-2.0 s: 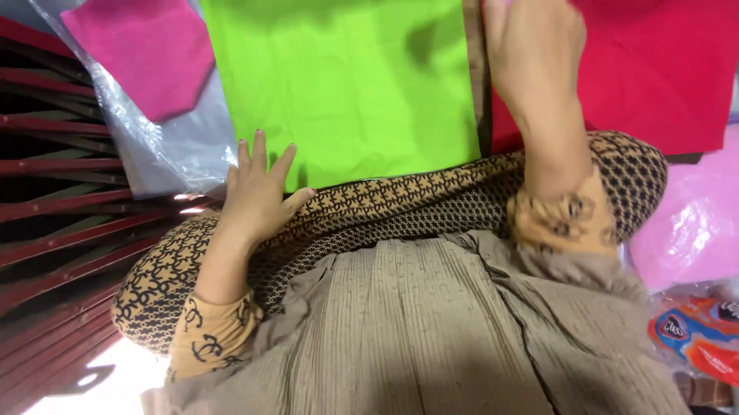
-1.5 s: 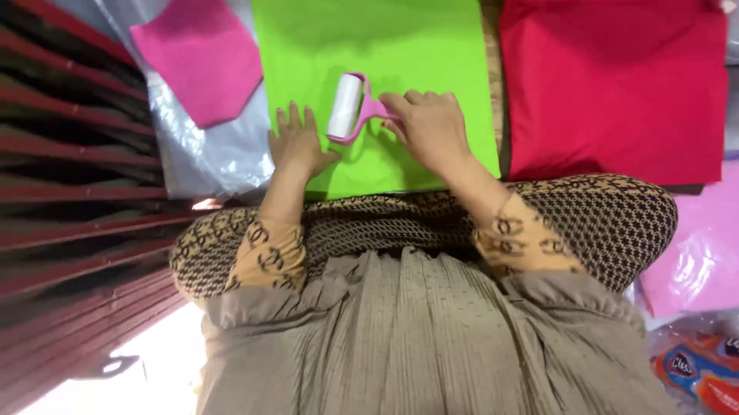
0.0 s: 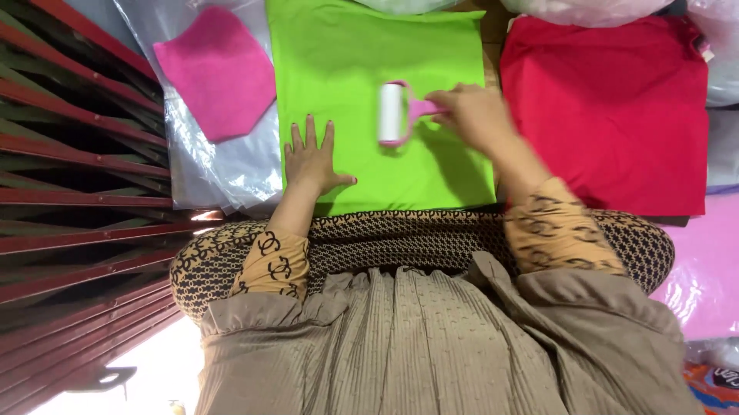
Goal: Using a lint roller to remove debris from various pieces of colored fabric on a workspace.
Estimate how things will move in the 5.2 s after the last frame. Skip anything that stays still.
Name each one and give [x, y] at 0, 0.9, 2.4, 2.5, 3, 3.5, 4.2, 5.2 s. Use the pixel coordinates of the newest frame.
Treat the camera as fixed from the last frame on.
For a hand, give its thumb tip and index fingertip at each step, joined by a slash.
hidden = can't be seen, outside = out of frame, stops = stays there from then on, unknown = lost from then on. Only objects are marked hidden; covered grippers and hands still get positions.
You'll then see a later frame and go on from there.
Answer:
pink lint roller: [406, 112] [462, 145] [498, 176] [525, 170] [508, 153] [452, 131] [515, 91] [376, 126]
left hand: [355, 183]/[329, 125] [353, 180]/[330, 124] [357, 196]/[347, 127] [355, 198]/[346, 125] [360, 194]/[347, 131] [351, 194]/[334, 129] [346, 182]/[325, 119] [337, 178]/[311, 129]
right hand: [437, 119]/[431, 102] [491, 151]/[487, 135] [534, 185]/[525, 170] [554, 184]/[551, 156] [538, 160]/[533, 144] [484, 136]/[478, 119] [538, 89]/[541, 71] [403, 127]/[397, 112]

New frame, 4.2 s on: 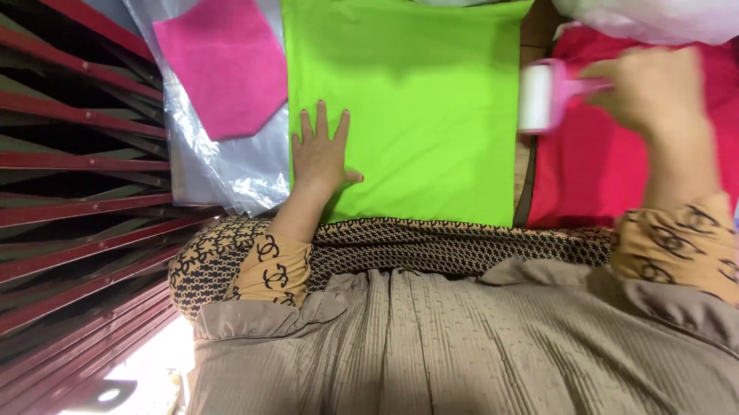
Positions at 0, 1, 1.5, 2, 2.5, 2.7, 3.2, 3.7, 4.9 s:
pink lint roller: [553, 95] [401, 122] [465, 73] [535, 70] [533, 70] [469, 52] [504, 57] [541, 126] [543, 176]
left hand: [361, 180]/[344, 109] [353, 175]/[327, 118] [358, 158]/[332, 106] [355, 163]/[331, 109] [356, 164]/[335, 113] [364, 169]/[342, 113] [362, 180]/[343, 119] [369, 188]/[348, 122] [375, 200]/[359, 130]
right hand: [580, 95]/[584, 75] [431, 126]/[425, 109] [498, 77]/[493, 55] [554, 70]/[563, 46] [557, 69]/[568, 51] [498, 62]/[496, 30] [520, 53]/[533, 34] [564, 135]/[564, 107] [576, 192]/[580, 166]

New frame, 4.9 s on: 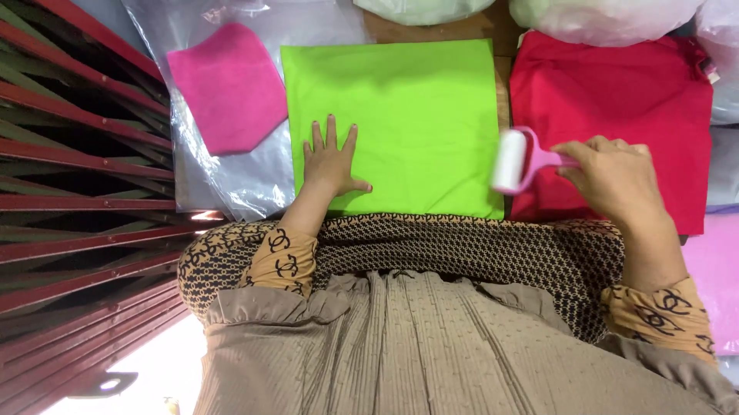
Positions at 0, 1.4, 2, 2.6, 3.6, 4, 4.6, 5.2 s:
pink lint roller: [527, 160] [492, 145] [496, 160] [476, 148] [530, 171] [695, 154] [575, 25] [471, 87]
lime green fabric square: [395, 127] [395, 127] [395, 127] [395, 127] [487, 123] [667, 177] [441, 166] [403, 128]
left hand: [371, 190]/[353, 125] [356, 146]/[331, 119] [356, 146]/[334, 122] [376, 155]/[356, 134] [460, 34]/[463, 36] [389, 27]/[375, 22] [261, 55]/[249, 73] [331, 141]/[308, 101]
right hand: [557, 173]/[560, 149] [527, 158]/[519, 134] [527, 175]/[522, 154] [479, 182]/[490, 169] [548, 209]/[563, 185] [726, 210]/outside [629, 19]/outside [505, 113]/[510, 80]

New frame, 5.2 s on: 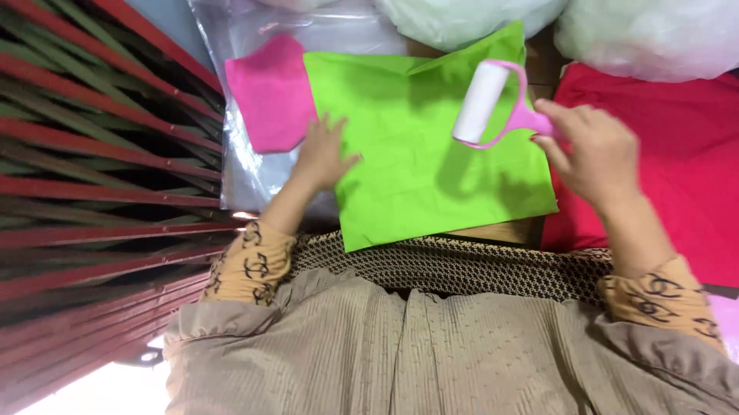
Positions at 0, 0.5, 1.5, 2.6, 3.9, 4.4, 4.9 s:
pink lint roller: [502, 111] [469, 124] [443, 188] [486, 170] [432, 127] [533, 133] [565, 162]
left hand: [361, 156]/[344, 117] [368, 188]/[347, 126] [378, 215]/[375, 149] [364, 194]/[349, 135] [357, 189]/[342, 126] stops
right hand: [536, 138]/[542, 105] [503, 126]/[497, 109] [480, 190]/[469, 175] [520, 176]/[516, 160] [468, 129]/[458, 110] [564, 141]/[566, 117] [598, 173]/[599, 149]

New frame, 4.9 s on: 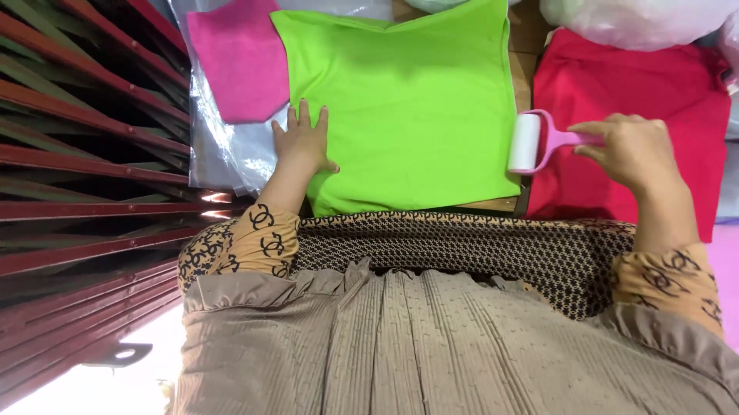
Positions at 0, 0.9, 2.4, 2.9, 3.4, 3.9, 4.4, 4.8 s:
pink lint roller: [543, 141] [505, 143] [640, 17] [484, 39] [403, 108] [366, 157] [425, 172] [505, 169]
lime green fabric square: [403, 115] [403, 115] [484, 97] [395, 111] [389, 112] stops
left hand: [339, 173]/[323, 106] [369, 176]/[360, 129] [303, 69]/outside [279, 109]/[289, 57] [319, 186]/[305, 132] [320, 192]/[309, 139] [323, 191]/[310, 133] [330, 187]/[316, 135]
right hand: [574, 150]/[574, 127] [529, 175]/[536, 158] [683, 55]/[704, 1] [514, 43]/[522, 29] [430, 114]/[428, 100] [390, 162]/[389, 154] [454, 181]/[447, 166] [532, 181]/[531, 159]

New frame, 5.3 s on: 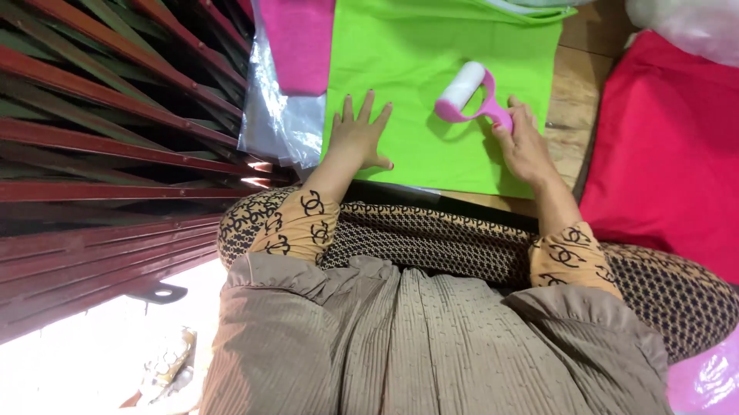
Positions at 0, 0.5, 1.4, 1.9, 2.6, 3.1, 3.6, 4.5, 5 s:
pink lint roller: [473, 98] [427, 95] [529, 162] [467, 160] [543, 169] [451, 134] [438, 95] [534, 99] [511, 154]
left hand: [392, 167]/[388, 108] [362, 162]/[371, 89] [365, 171]/[364, 97] [359, 170]/[361, 103] [379, 175]/[381, 107] [382, 165]/[371, 92] [383, 152]/[363, 84] [375, 161]/[363, 90] [393, 183]/[418, 145]
right hand: [492, 127]/[499, 122] [455, 107]/[453, 85] [562, 179]/[559, 155] [499, 173]/[493, 154] [576, 187]/[576, 167] [484, 143]/[476, 127] [457, 101]/[460, 86] [564, 114]/[573, 98] [526, 186]/[537, 174]

